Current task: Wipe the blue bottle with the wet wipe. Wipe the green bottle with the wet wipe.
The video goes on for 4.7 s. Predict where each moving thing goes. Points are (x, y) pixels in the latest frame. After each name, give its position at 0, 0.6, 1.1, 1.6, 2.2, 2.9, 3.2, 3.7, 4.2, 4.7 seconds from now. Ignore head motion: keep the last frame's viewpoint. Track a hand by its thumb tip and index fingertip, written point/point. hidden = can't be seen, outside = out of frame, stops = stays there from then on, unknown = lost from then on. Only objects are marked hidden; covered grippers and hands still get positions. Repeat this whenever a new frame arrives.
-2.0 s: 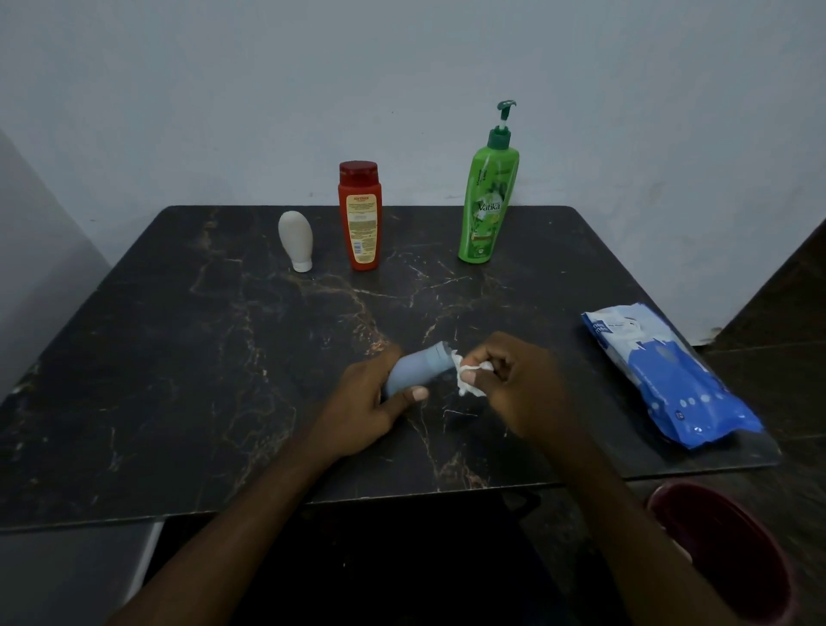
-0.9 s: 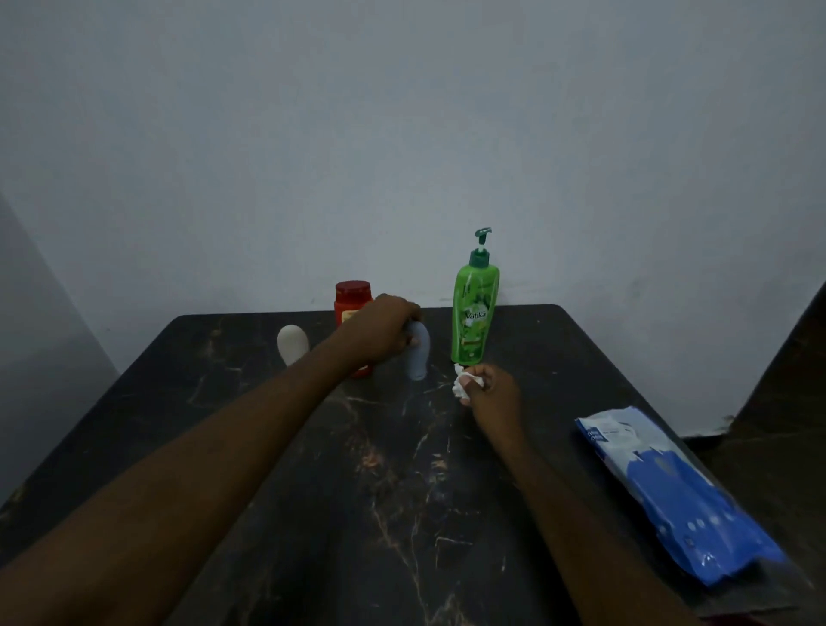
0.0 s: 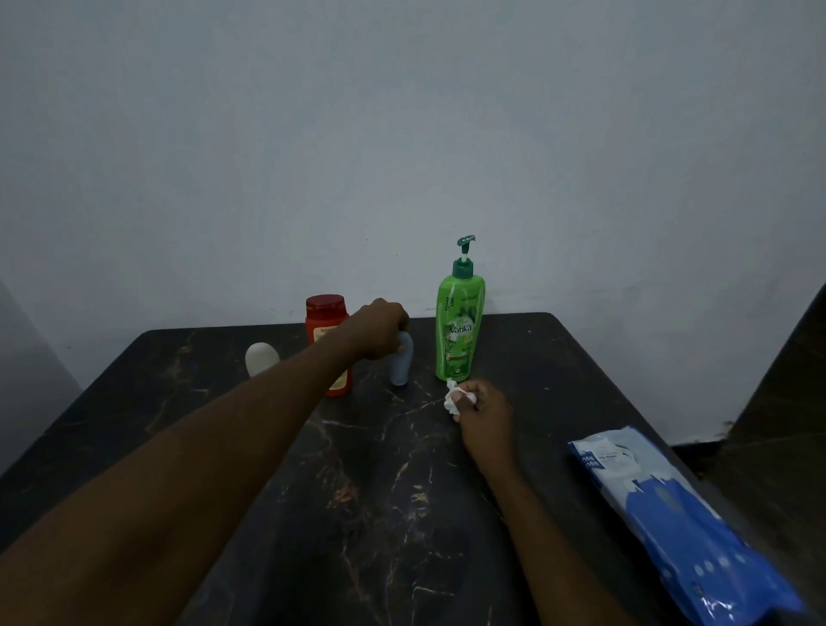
green pump bottle: (458, 321) (458, 321) (460, 323) (446, 330) (404, 467) (404, 535) (403, 532) (409, 527) stops
crumpled white wet wipe: (456, 399) (456, 399) (465, 395) (472, 392) (509, 497) (496, 524) (493, 525) (343, 599) (437, 563) (379, 575)
left hand: (399, 346)/(399, 331) (404, 349)/(398, 325) (476, 270)/(451, 255) (453, 279)/(434, 285) (341, 433)/(318, 401) (331, 575)/(326, 533) (328, 584)/(327, 533) (333, 577)/(332, 548) (337, 582)/(335, 551) (340, 583)/(336, 552)
right hand: (457, 393)/(454, 396) (456, 393)/(455, 396) (464, 388)/(463, 390) (474, 388)/(474, 388) (514, 495)/(512, 469) (511, 537)/(504, 512) (500, 532)/(502, 516) (352, 609)/(348, 608) (447, 558)/(443, 559) (386, 574)/(377, 571)

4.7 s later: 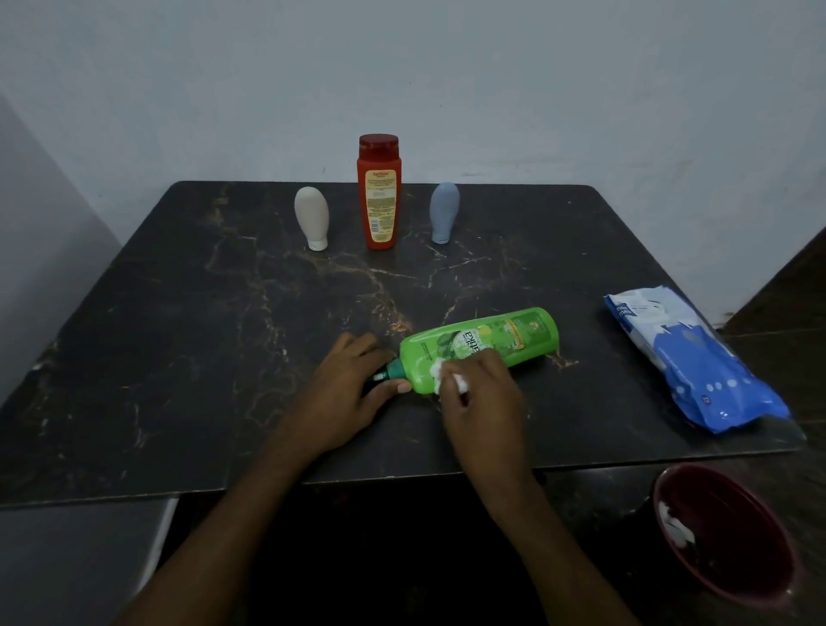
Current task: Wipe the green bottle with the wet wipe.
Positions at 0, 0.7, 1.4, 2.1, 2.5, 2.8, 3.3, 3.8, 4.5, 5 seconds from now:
crumpled white wet wipe: (444, 376) (406, 390) (430, 389) (421, 382) (409, 380) (401, 381) (406, 378) (426, 373) (453, 365) (428, 379)
right hand: (450, 374)/(442, 373) (414, 391)/(409, 383) (435, 388)/(427, 384) (430, 386)/(423, 381) (422, 377)/(414, 376) (412, 383)/(406, 389) (417, 391)/(413, 376) (405, 401)/(404, 373) (466, 371)/(456, 356) (431, 386)/(429, 373)

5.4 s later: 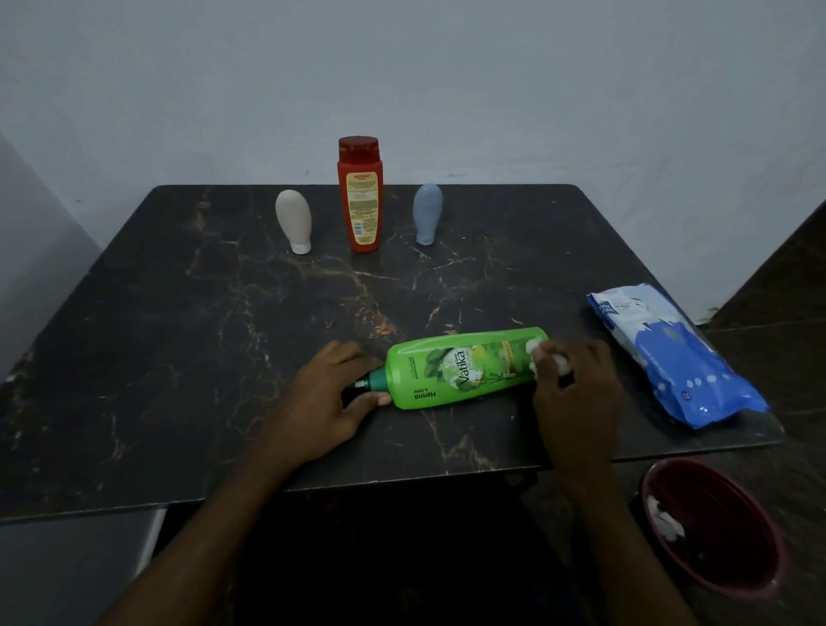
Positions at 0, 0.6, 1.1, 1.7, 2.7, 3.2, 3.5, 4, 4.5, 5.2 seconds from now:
crumpled white wet wipe: (538, 355) (545, 351) (526, 362) (530, 342) (448, 353) (440, 349) (394, 361) (389, 370) (520, 334) (527, 333)
left hand: (390, 394)/(387, 368) (391, 396)/(387, 368) (389, 395)/(385, 369) (395, 400)/(387, 377) (392, 398)/(377, 384) (394, 399)/(381, 383) (390, 401)/(383, 384) (388, 400)/(379, 384) (392, 397)/(387, 369) (394, 400)/(387, 371)
right hand: (546, 354)/(546, 350) (549, 345)/(548, 350) (533, 361)/(532, 358) (540, 338)/(539, 344) (463, 365)/(448, 334) (451, 364)/(442, 336) (405, 386)/(394, 354) (397, 393)/(395, 366) (522, 348)/(522, 328) (539, 342)/(532, 326)

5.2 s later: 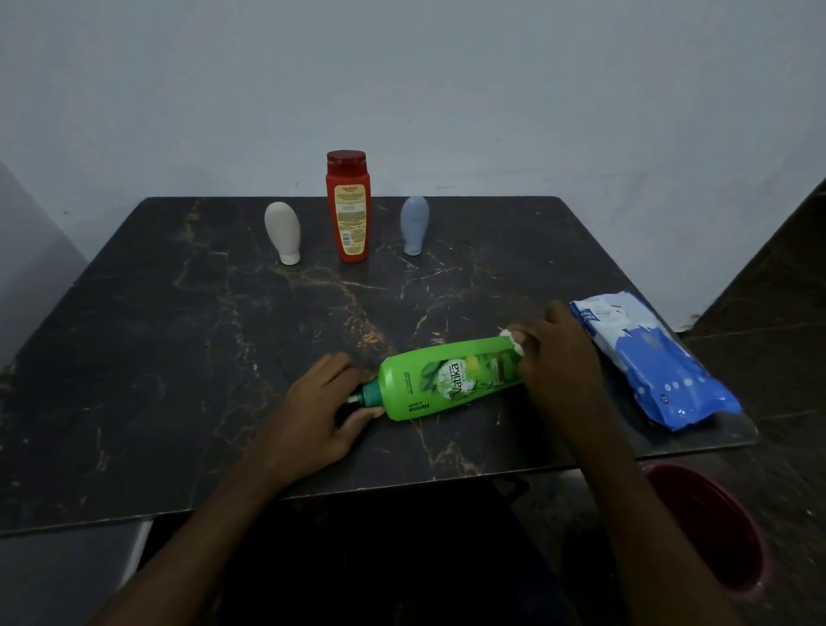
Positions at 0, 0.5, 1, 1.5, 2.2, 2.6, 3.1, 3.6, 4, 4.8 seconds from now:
crumpled white wet wipe: (511, 339) (531, 355) (475, 347) (448, 352) (515, 351) (441, 377) (437, 378) (419, 377) (509, 350) (374, 371)
left hand: (381, 407)/(374, 379) (382, 408)/(379, 383) (376, 407)/(373, 381) (368, 402)/(371, 376) (363, 403)/(379, 379) (379, 411)/(379, 386) (380, 412)/(373, 384) (378, 412)/(368, 385) (378, 411)/(368, 384) (371, 411)/(361, 392)
right hand: (523, 348)/(516, 333) (542, 361)/(540, 346) (484, 358)/(478, 329) (457, 364)/(446, 345) (525, 356)/(523, 348) (446, 386)/(441, 367) (446, 379)/(442, 376) (428, 384)/(421, 370) (515, 352)/(516, 338) (380, 433)/(377, 380)

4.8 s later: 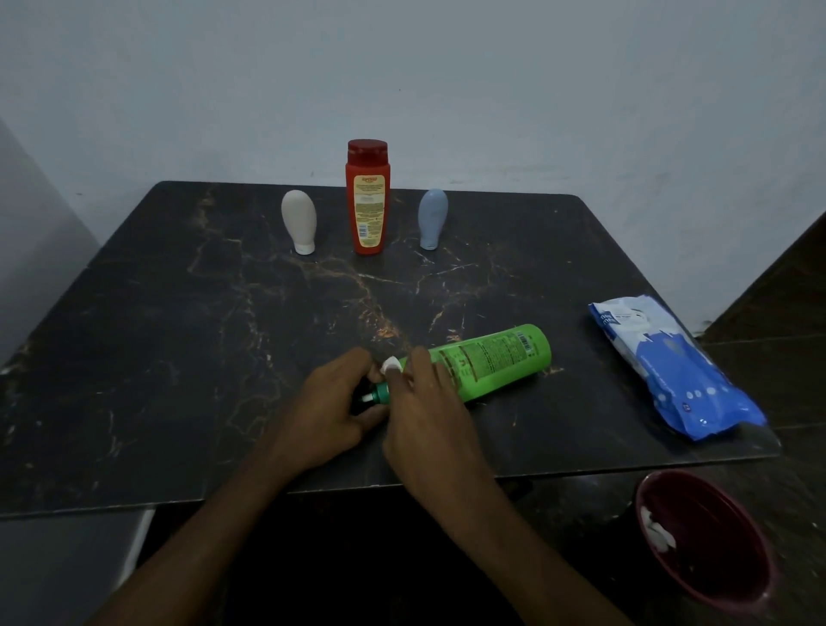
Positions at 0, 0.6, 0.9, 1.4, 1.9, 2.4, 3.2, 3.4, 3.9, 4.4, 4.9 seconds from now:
crumpled white wet wipe: (391, 367) (391, 366) (453, 363) (429, 378) (481, 355) (528, 335) (458, 340) (403, 350) (508, 330) (406, 355) (506, 337)
right hand: (395, 430)/(393, 376) (396, 395)/(395, 370) (460, 381)/(453, 354) (434, 387)/(429, 365) (484, 357)/(486, 337) (533, 336)/(534, 322) (467, 346)/(461, 327) (411, 375)/(406, 345) (516, 336)/(512, 331) (426, 372)/(412, 339) (514, 344)/(510, 330)

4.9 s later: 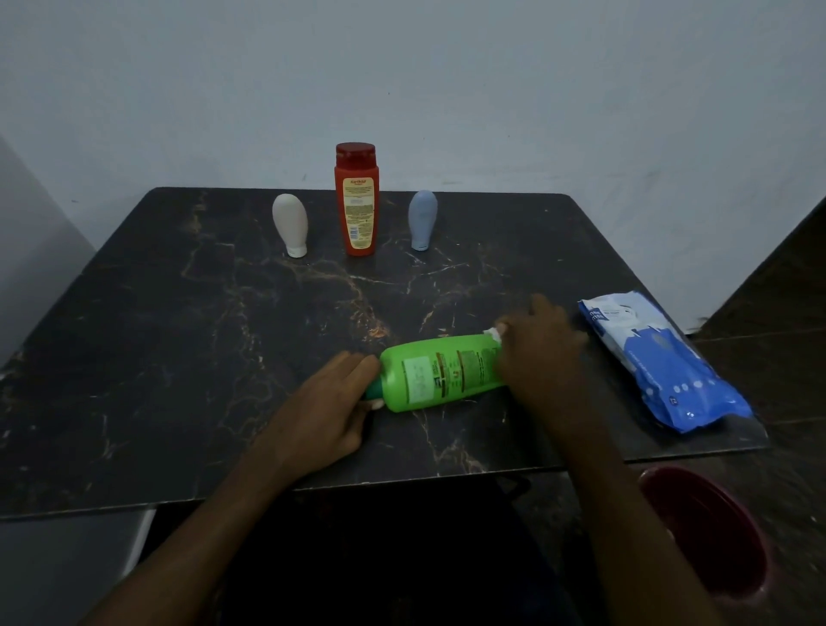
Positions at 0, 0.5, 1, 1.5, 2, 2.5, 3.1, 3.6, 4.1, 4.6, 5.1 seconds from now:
green pump bottle: (450, 369) (444, 365) (408, 388) (349, 376) (356, 390) (355, 386) (358, 381) (361, 384) (359, 381) (359, 372) (356, 370)
crumpled white wet wipe: (494, 334) (461, 336) (448, 391) (454, 373) (435, 353) (438, 359) (452, 369) (464, 378) (448, 378) (448, 363) (479, 376)
left hand: (366, 403)/(376, 387) (377, 392)/(374, 369) (359, 326)/(352, 328) (411, 394)/(397, 324) (434, 401)/(392, 343) (438, 401)/(393, 345) (433, 400)/(397, 344) (433, 400)/(401, 348) (433, 400)/(400, 343) (434, 381)/(406, 340) (429, 406)/(407, 329)
right hand: (502, 342)/(498, 327) (467, 340)/(459, 326) (451, 387)/(448, 391) (456, 356)/(450, 355) (445, 357)/(435, 348) (441, 362)/(440, 350) (440, 379)/(443, 355) (468, 370)/(457, 387) (452, 371)/(456, 354) (450, 387)/(449, 365) (491, 373)/(482, 363)

